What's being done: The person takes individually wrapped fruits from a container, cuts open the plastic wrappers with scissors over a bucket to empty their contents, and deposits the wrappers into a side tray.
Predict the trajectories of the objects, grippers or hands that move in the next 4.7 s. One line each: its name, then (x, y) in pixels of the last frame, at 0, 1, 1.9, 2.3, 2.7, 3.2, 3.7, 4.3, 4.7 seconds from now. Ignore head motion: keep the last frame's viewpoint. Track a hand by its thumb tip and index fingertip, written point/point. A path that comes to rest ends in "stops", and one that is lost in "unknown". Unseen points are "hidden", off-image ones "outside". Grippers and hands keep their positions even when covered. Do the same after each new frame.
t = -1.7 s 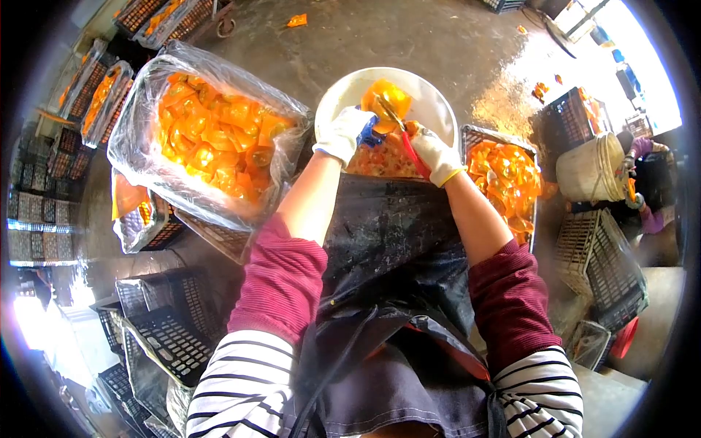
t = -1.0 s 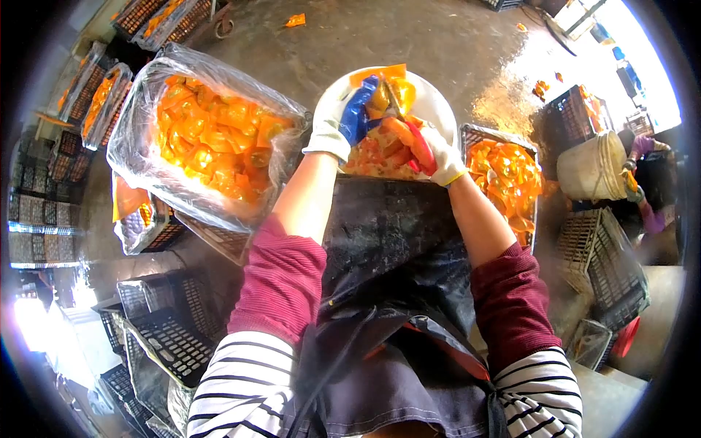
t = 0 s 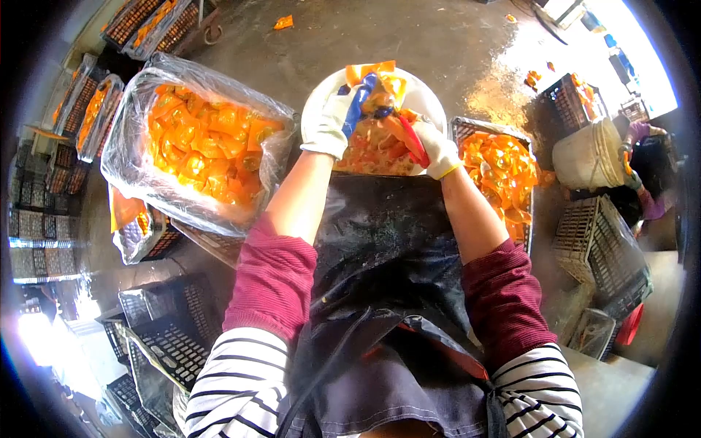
red-handled scissors: (403, 123) (422, 115) (402, 123) (388, 134) (399, 119) (464, 124) (429, 109) (424, 124) (418, 115)
orange wrapped fruit packet: hidden hidden (297, 79) (338, 80) (371, 73) hidden hidden hidden hidden
orange wrapped fruit packet: hidden hidden hidden hidden hidden hidden hidden (227, 156) (249, 92)
left hand: (371, 86)/(369, 79) (278, 136)/(277, 129) (287, 78)/(294, 84) (310, 67)/(329, 64) (324, 69)/(341, 68) (223, 117)/(228, 115) (262, 136)/(247, 127) (209, 148)/(216, 141) (259, 87)/(255, 83)
right hand: (395, 120)/(391, 118) (455, 88)/(430, 86) (395, 126)/(387, 119) (375, 132)/(371, 128) (393, 118)/(386, 116) (491, 102)/(461, 89) (449, 82)/(421, 74) (429, 97)/(410, 97) (418, 110)/(404, 98)

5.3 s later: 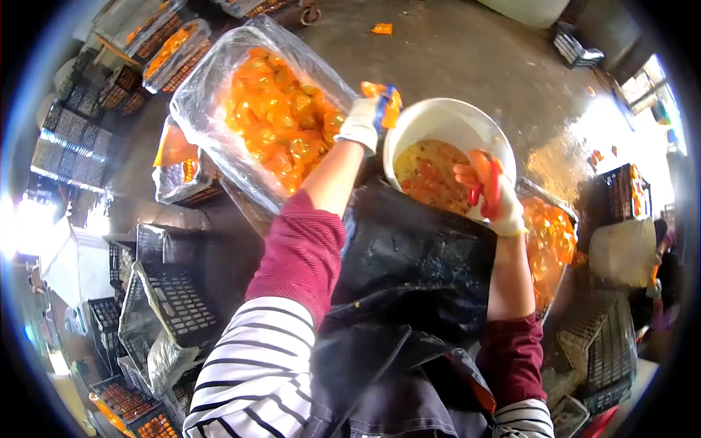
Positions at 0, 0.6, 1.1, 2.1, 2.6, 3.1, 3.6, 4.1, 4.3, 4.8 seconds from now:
red-handled scissors: (489, 177) (470, 172) (477, 165) (483, 168) (481, 174) (478, 172) (532, 192) (516, 176) (517, 178) (496, 182)
orange wrapped fruit packet: (383, 103) (455, 121) (467, 123) (468, 131) (465, 134) (467, 131) (581, 179) hidden hidden hidden
left hand: (392, 94)/(394, 98) (436, 94)/(457, 99) (463, 126)/(461, 119) (467, 117)/(470, 119) (464, 123)/(453, 124) (465, 139)/(453, 127) (352, 112)/(350, 102) (344, 134)/(347, 119) (343, 146)/(344, 139) (320, 104)/(330, 99)
right hand: (491, 160)/(474, 154) (457, 170)/(452, 160) (468, 162)/(461, 155) (472, 164)/(461, 166) (472, 170)/(462, 170) (471, 169)/(475, 165) (559, 179)/(544, 162) (535, 153)/(510, 140) (534, 153)/(510, 141) (512, 159)/(497, 153)

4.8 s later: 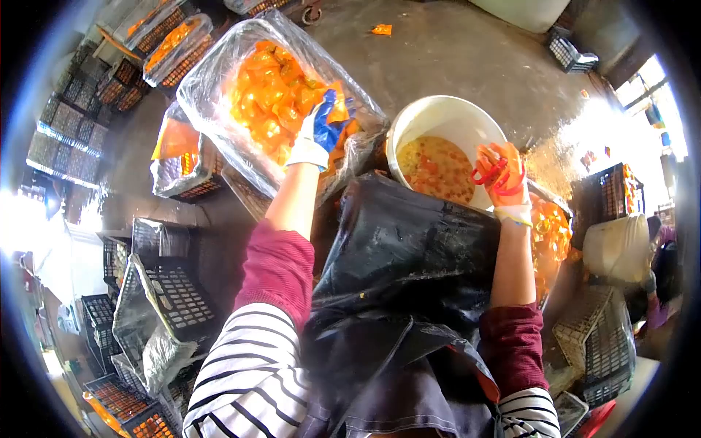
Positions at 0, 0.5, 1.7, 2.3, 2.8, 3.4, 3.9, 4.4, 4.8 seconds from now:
red-handled scissors: (496, 173) (499, 163) (470, 167) (476, 162) (475, 160) (477, 156) (475, 164) (513, 173) (524, 177)
orange wrapped fruit packet: (337, 107) (405, 71) (445, 120) (462, 117) (462, 115) (468, 117) (464, 121) (532, 125) hidden
left hand: (328, 96)/(337, 92) (413, 82)/(394, 61) (445, 97)/(445, 105) (463, 128)/(461, 109) (457, 125)/(459, 111) (462, 113)/(464, 111) (459, 114)/(457, 111) (387, 100)/(393, 96) (344, 161)/(327, 164)
right hand: (511, 151)/(496, 146) (509, 153)/(491, 143) (463, 165)/(459, 154) (466, 163)/(462, 154) (466, 160)/(461, 157) (472, 157)/(460, 153) (471, 161)/(458, 159) (520, 151)/(508, 145) (544, 166)/(523, 148)

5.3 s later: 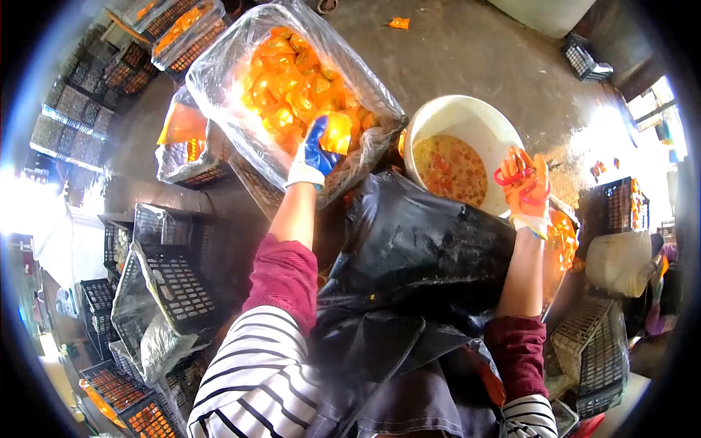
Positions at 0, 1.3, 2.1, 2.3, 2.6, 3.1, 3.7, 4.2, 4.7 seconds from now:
red-handled scissors: (522, 181) (516, 170) (492, 173) (497, 166) (495, 167) (493, 168) (491, 169) (491, 166) (496, 163)
orange wrapped fruit packet: (336, 132) (424, 110) (474, 123) (479, 115) (484, 117) (482, 119) (488, 137) (489, 135) (492, 128)
left hand: (320, 120)/(334, 117) (426, 116)/(420, 97) (474, 109)/(470, 102) (477, 112)/(476, 107) (472, 124)/(477, 111) (470, 124)/(475, 110) (472, 132)/(478, 115) (463, 121)/(463, 117) (481, 114)/(479, 115)
right hand: (542, 160)/(523, 153) (519, 165)/(511, 155) (484, 172)/(480, 166) (490, 167)/(486, 165) (487, 164)/(485, 159) (486, 165)/(485, 162) (485, 167)/(486, 159) (486, 168)/(483, 161) (495, 162)/(483, 161)

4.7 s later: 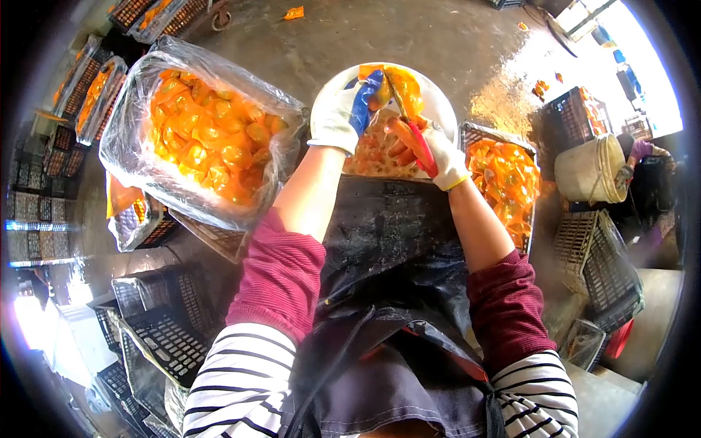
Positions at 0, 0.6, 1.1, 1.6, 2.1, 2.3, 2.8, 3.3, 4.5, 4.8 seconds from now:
red-handled scissors: (409, 123) (411, 125) (475, 139) (443, 125) (434, 133) (432, 136) (439, 124) (405, 135) (423, 130) (424, 132)
orange wrapped fruit packet: (393, 88) (396, 87) (524, 140) hidden hidden hidden hidden hidden hidden hidden
orange wrapped fruit packet: hidden hidden hidden hidden (230, 147) (256, 137) (319, 92) (338, 79) (384, 76) (392, 86)
left hand: (374, 78)/(376, 80) (373, 81)/(371, 78) (213, 137)/(216, 140) (220, 154)/(204, 144) (207, 143)/(222, 133) (239, 124)/(249, 117) (322, 95)/(312, 81) (318, 52)/(338, 51) (397, 92)/(393, 86) (399, 99)/(394, 97)
right hand: (405, 122)/(394, 125) (411, 121)/(407, 115) (506, 126)/(476, 105) (457, 93)/(432, 86) (444, 105)/(422, 103) (445, 107)/(422, 103) (440, 108)/(421, 105) (392, 139)/(390, 127) (409, 127)/(406, 123) (405, 126)/(402, 123)

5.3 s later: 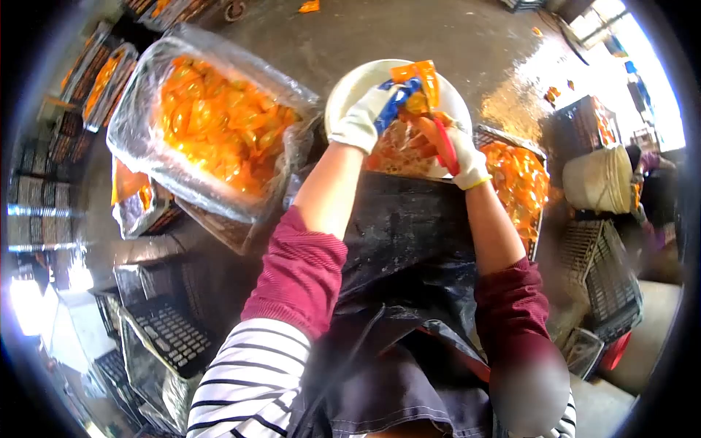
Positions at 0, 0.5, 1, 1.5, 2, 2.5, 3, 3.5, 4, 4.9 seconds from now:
red-handled scissors: (438, 126) (433, 126) (439, 128) (450, 138) (492, 145) (449, 105) (443, 111) (441, 112) (435, 112) (437, 125)
orange wrapped fruit packet: (417, 87) (416, 89) (426, 92) (437, 81) hidden hidden hidden hidden hidden hidden
clear plastic liner bag of orange packets: (214, 123) (214, 123) (214, 123) (214, 123) (214, 123) (217, 118) (208, 125) (208, 123) (221, 133) (193, 134)
left hand: (417, 90)/(412, 90) (413, 93)/(409, 81) (365, 83)/(369, 75) (206, 132)/(216, 124) (161, 89)/(141, 75) (147, 71)/(143, 76) (137, 78)/(133, 83) (133, 73)/(132, 78) (120, 81)/(115, 85) (134, 217)/(128, 214)
right hand: (421, 123)/(417, 120) (427, 128)/(420, 123) (432, 115)/(426, 116) (447, 109)/(423, 110) (514, 124)/(489, 106) (470, 88)/(448, 81) (448, 98)/(445, 85) (445, 94)/(441, 88) (438, 96)/(426, 100) (435, 115)/(420, 115)

